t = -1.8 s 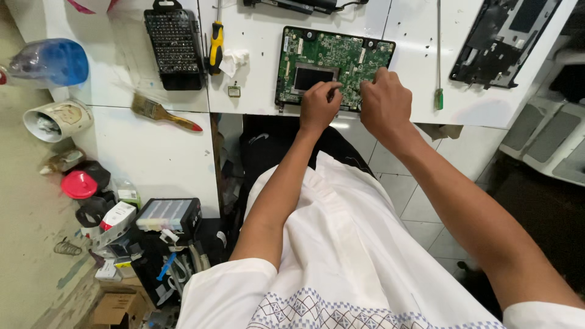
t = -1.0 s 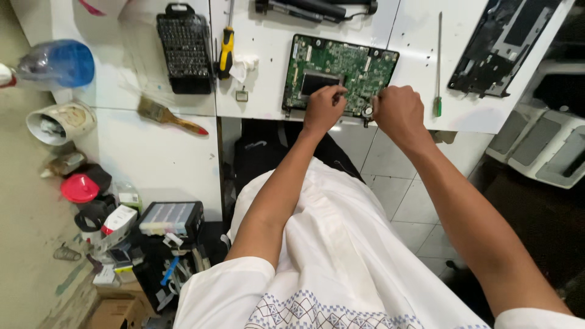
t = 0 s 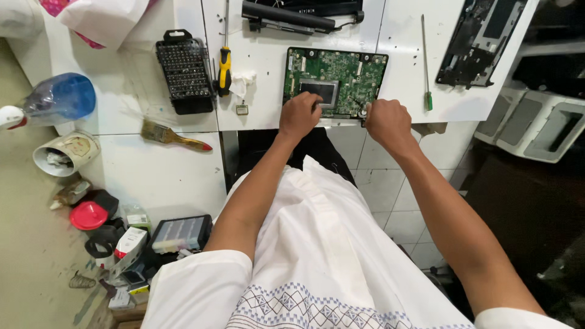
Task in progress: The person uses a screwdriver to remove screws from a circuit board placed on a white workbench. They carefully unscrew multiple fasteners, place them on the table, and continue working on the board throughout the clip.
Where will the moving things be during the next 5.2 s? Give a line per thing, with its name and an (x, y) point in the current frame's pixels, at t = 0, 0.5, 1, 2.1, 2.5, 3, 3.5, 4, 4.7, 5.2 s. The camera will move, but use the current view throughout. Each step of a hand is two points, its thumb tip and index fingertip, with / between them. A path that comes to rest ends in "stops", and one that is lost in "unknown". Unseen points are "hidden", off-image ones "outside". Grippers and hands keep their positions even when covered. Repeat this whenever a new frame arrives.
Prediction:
left hand: (316, 106)/(321, 102) (316, 104)/(320, 102) (315, 104)/(319, 102) (314, 105)/(318, 102) (325, 109)/(333, 99) (332, 112)/(344, 96) (332, 113)/(345, 96) (360, 104)/(359, 103) (337, 103)/(347, 93) (337, 96)/(346, 92)
right hand: (371, 107)/(377, 120) (368, 118)/(367, 109) (377, 99)/(375, 100) (376, 113)/(372, 107) (365, 109)/(362, 104) (369, 108)/(372, 106) (372, 107)/(370, 103) (369, 97)/(375, 96) (370, 118)/(368, 106) (375, 108)/(378, 108)

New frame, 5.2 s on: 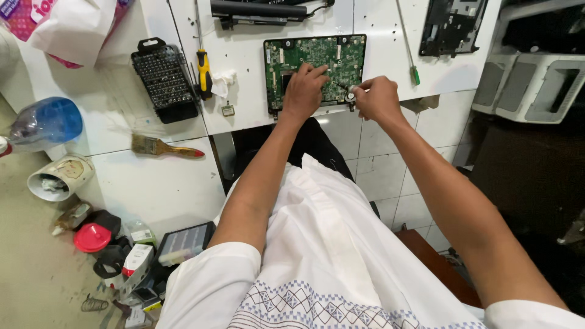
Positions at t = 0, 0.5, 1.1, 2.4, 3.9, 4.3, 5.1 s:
black and silver precision screwdriver: (356, 90) (397, 102) (437, 110) (418, 118) (413, 128) (403, 107) (392, 100)
left hand: (318, 85)/(326, 80) (329, 96)/(342, 78) (403, 52)/(397, 43) (379, 108)/(372, 98) (384, 114)/(378, 90) (353, 102)/(354, 88) (346, 107)/(360, 85)
right hand: (356, 91)/(359, 90) (406, 107)/(401, 105) (446, 113)/(436, 111) (421, 124)/(417, 111) (417, 138)/(414, 124) (405, 113)/(402, 100) (393, 104)/(388, 94)

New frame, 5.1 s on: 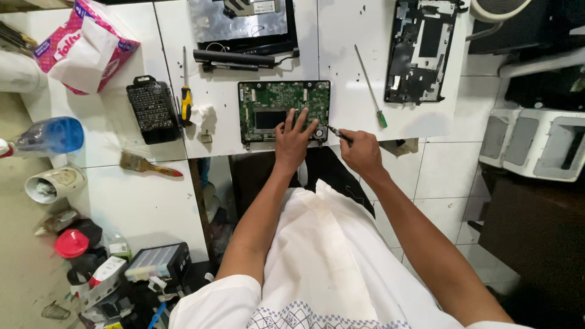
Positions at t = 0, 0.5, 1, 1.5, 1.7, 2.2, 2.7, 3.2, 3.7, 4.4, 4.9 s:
black and silver precision screwdriver: (343, 136) (341, 137) (340, 135) (340, 146) (340, 150) (342, 145) (343, 147) (342, 145) (343, 148) (352, 146) (342, 137)
left hand: (306, 141)/(315, 122) (306, 141)/(315, 121) (305, 137)/(314, 118) (315, 126)/(314, 119) (315, 133)/(314, 127) (317, 124)/(318, 122) (315, 122)/(317, 120) (317, 120)/(319, 123) (319, 123)/(318, 123) (314, 115)/(315, 119) (305, 140)/(310, 126)
right hand: (343, 139)/(339, 130) (342, 140)/(338, 132) (341, 140)/(339, 131) (344, 154)/(339, 141) (342, 155)/(337, 143) (346, 154)/(344, 141) (345, 152)/(343, 138) (346, 155)/(343, 143) (345, 155)/(343, 143) (355, 151)/(352, 138) (348, 140)/(344, 134)

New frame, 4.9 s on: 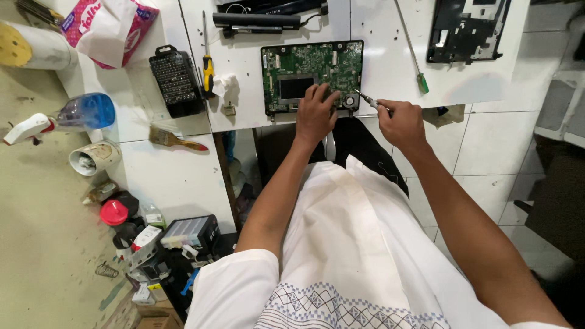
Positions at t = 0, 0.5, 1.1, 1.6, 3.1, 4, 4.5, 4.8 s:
black and silver precision screwdriver: (374, 103) (374, 103) (375, 104) (377, 86) (372, 110) stops
left hand: (333, 109)/(338, 93) (332, 110)/(332, 96) (332, 108)/(331, 87) (333, 109)/(331, 87) (331, 110)/(323, 82) (308, 89)/(303, 82) stops
right hand: (382, 107)/(377, 99) (380, 105)/(375, 100) (381, 106)/(376, 101) (382, 90)/(377, 84) (380, 113)/(374, 107) stops

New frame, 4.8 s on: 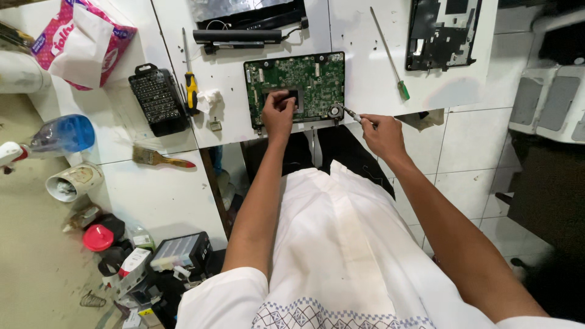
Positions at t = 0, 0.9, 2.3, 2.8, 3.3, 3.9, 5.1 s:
left hand: (292, 100)/(288, 95) (290, 99)/(288, 95) (330, 114)/(332, 104) (330, 114)/(331, 104) (329, 113)/(332, 103) (328, 111)/(331, 101) (332, 96)/(335, 93)

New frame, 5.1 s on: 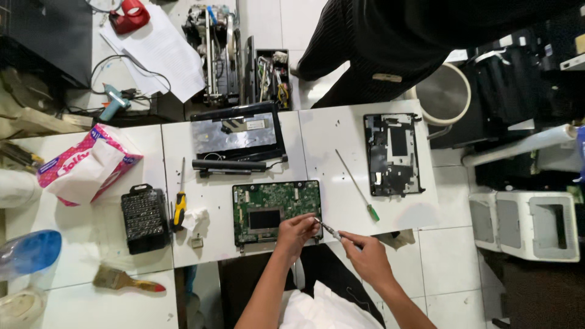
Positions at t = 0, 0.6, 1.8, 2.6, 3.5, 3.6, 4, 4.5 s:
black and silver precision screwdriver: (340, 237) (338, 236) (340, 245) (345, 249) (340, 237) stops
left hand: (313, 218)/(315, 215) (315, 218)/(314, 216) (310, 215)/(313, 216) (319, 223)/(320, 225) (310, 237)/(312, 227) stops
right hand: (344, 239)/(337, 233) (343, 241)/(337, 235) (341, 250)/(338, 236) (347, 254)/(343, 243) (344, 241)/(339, 234) stops

